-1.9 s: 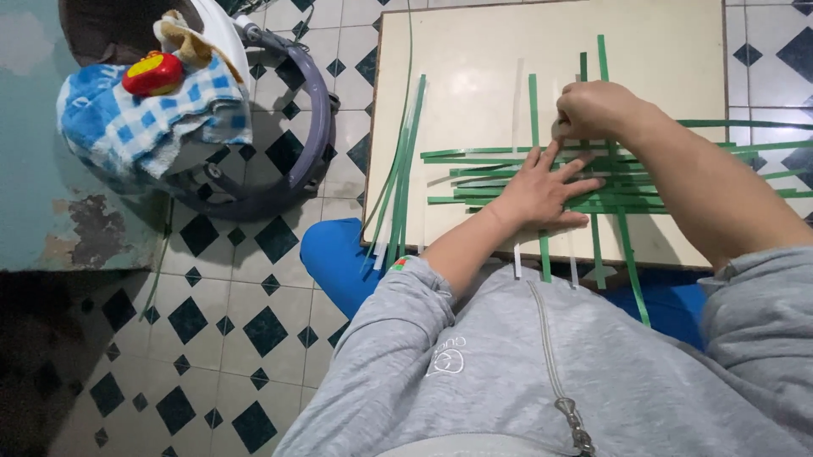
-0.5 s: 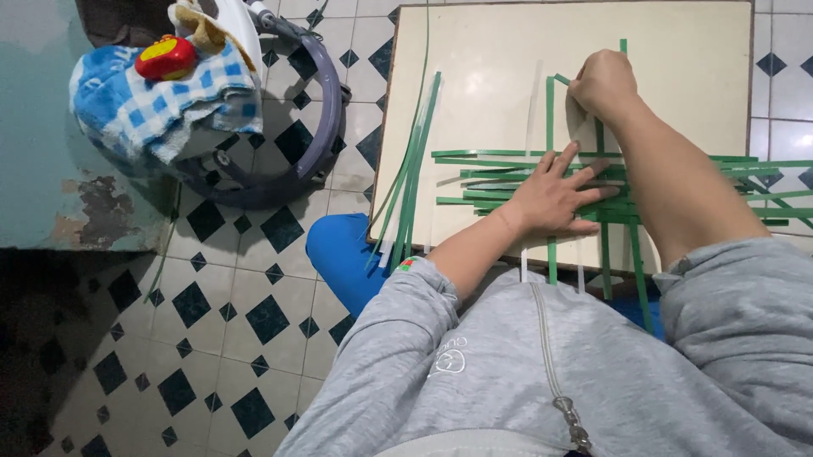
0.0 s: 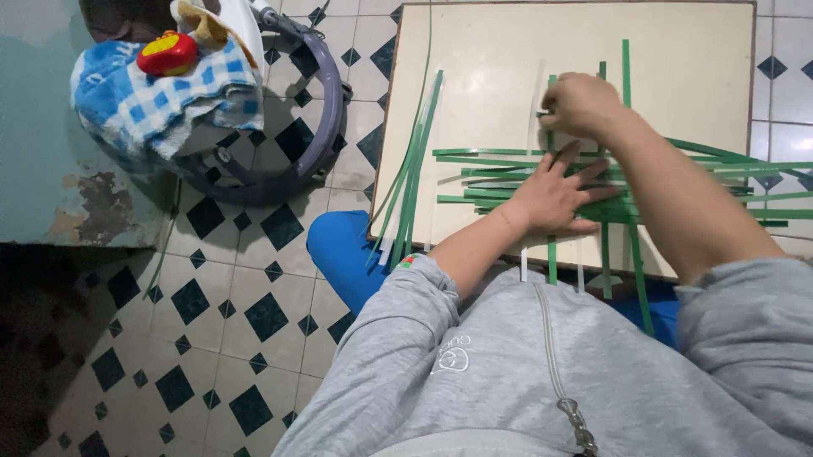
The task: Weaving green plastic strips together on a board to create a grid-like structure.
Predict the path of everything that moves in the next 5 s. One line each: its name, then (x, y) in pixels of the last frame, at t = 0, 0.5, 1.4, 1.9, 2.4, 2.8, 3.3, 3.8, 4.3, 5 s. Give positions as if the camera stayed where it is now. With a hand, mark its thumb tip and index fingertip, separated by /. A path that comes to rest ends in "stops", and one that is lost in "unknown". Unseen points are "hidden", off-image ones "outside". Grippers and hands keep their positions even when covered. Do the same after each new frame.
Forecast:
dark green plastic strip: (680, 146) (677, 137) (680, 137) (690, 132) (646, 118) (639, 120) (637, 119) (614, 133) (617, 147) (611, 157)
left hand: (600, 228)/(618, 186) (601, 233)/(621, 188) (600, 237)/(615, 192) (594, 237)/(613, 192) (595, 238)/(612, 191) (597, 243)/(616, 188) (599, 244)/(620, 189) (600, 245)/(620, 190) (602, 245)/(598, 205) (601, 242)/(619, 191)
right hand: (542, 116)/(548, 116) (545, 129)/(551, 129) (548, 129)/(552, 132) (541, 136)/(544, 128) (516, 136)/(516, 128) (605, 98)/(598, 104) (681, 122)/(671, 116) (624, 121)/(614, 121) (577, 138)/(561, 146) (616, 137)/(591, 135)

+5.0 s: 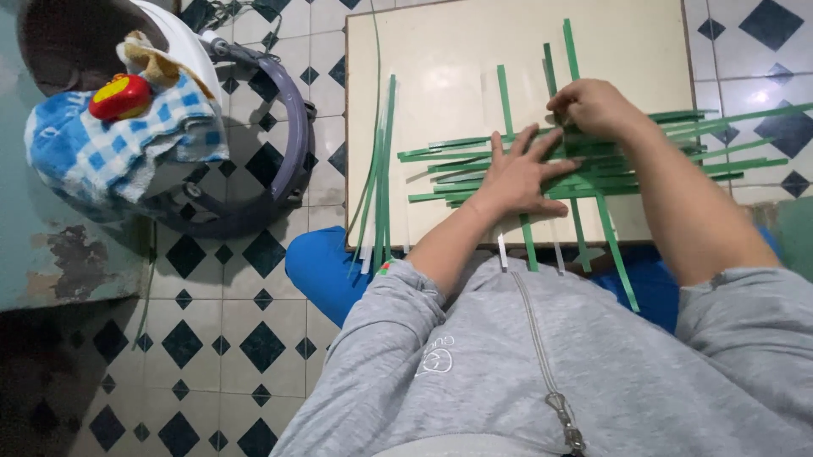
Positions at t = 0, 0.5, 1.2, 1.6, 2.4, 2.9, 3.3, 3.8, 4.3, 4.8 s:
left hand: (570, 213)/(579, 161) (571, 206)/(570, 159) (499, 220)/(508, 150) (485, 215)/(496, 150) (486, 210)/(490, 139) (487, 212)/(489, 139) (488, 210)/(490, 137) (490, 208)/(492, 131) (554, 209)/(537, 135) (539, 202)/(543, 140)
right hand: (566, 109)/(544, 111) (560, 130)/(545, 127) (613, 216)/(586, 129) (609, 213)/(583, 126) (601, 210)/(575, 127) (602, 204)/(575, 122) (604, 202)/(572, 122) (604, 204)/(579, 118) (601, 205)/(571, 123) (598, 201)/(569, 127)

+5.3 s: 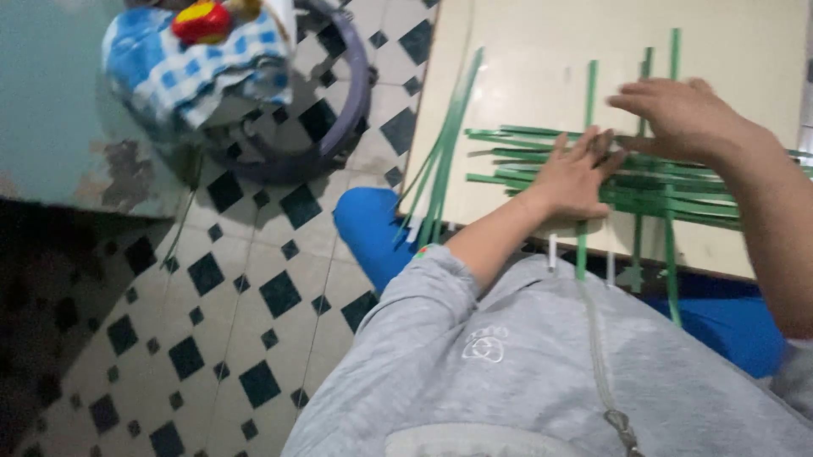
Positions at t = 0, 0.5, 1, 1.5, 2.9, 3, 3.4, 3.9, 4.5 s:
translucent white plastic strip: hidden (465, 110) (501, 108) hidden (782, 139) (772, 139) (778, 137) (755, 134) (734, 136)
left hand: (610, 212)/(625, 151) (618, 194)/(607, 168) (613, 202)/(618, 151) (610, 208)/(629, 145) stops
right hand: (617, 149)/(600, 105) (475, 113)/(481, 116) (485, 115)/(490, 114) unknown

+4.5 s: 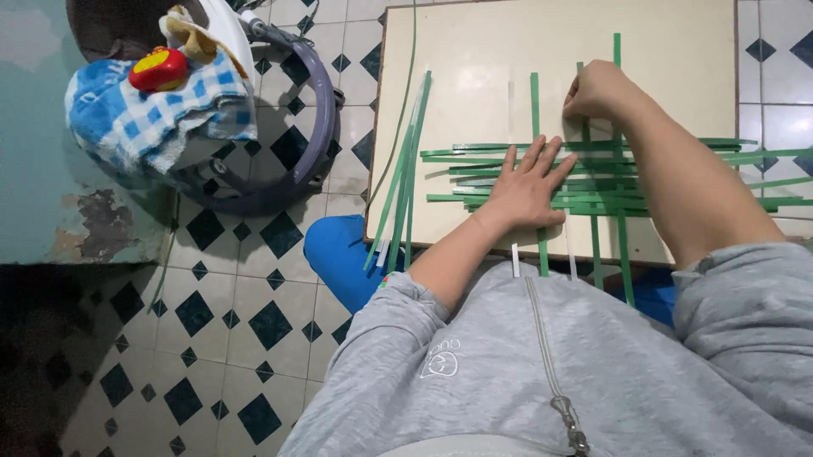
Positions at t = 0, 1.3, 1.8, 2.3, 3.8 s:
translucent white plastic strip: (673, 133) (640, 129) (643, 127) (642, 130) (621, 129)
right hand: (563, 115)/(568, 115) (549, 127)/(549, 126) (551, 109)/(548, 121) (546, 110)/(545, 116) (500, 119)/(505, 117)

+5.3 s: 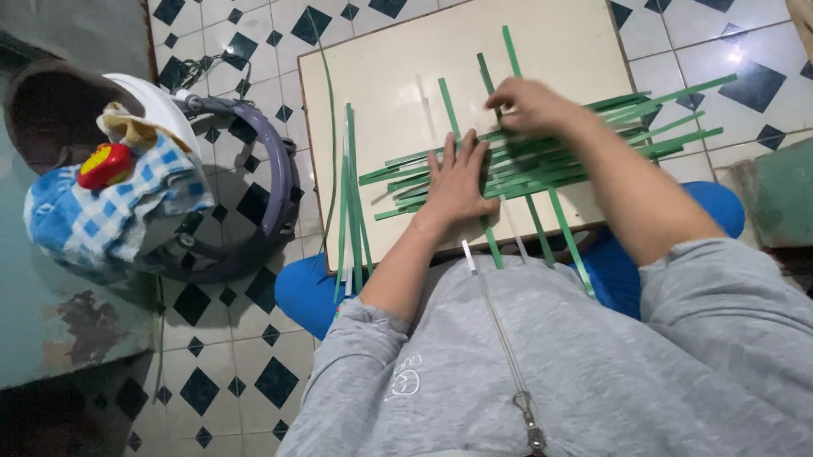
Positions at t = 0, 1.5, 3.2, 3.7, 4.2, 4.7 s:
translucent white plastic strip: (540, 119) (516, 120) (516, 120) (516, 120) hidden hidden
long green plastic strip: (333, 121) (332, 135) hidden hidden (680, 56) (689, 56)
left hand: (498, 204)/(487, 142) (349, 175)/(341, 161) unknown
right hand: (498, 128)/(488, 117) (554, 137)/(527, 85) unknown

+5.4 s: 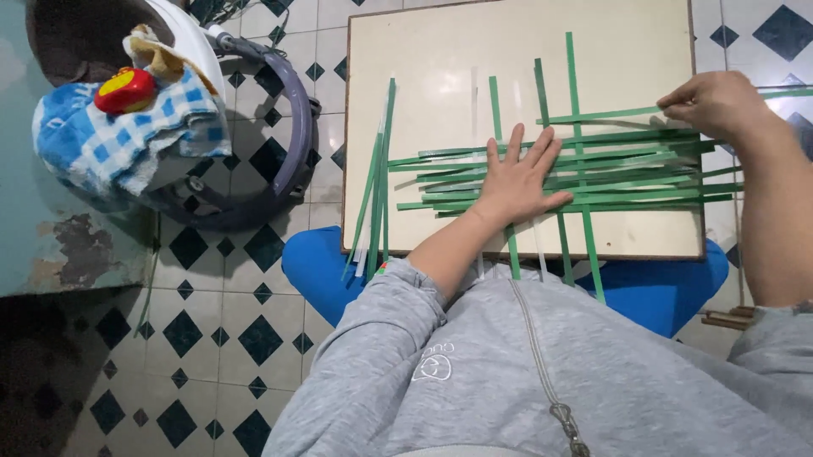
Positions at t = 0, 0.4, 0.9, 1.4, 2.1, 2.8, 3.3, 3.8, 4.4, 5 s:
long green plastic strip: (699, 105) (684, 108) (646, 89) (640, 94) (652, 100) (650, 111) (641, 115) (635, 110) (624, 107) (575, 91)
right hand: (667, 108)/(664, 108) (555, 126)/(553, 110) (525, 124)/(512, 105) (511, 96)/(499, 96) (550, 104)/(546, 97) (530, 113)/(529, 107) (497, 111)/(499, 101) (495, 132)/(496, 125) (492, 140)/(494, 133) (425, 148)/(431, 139)

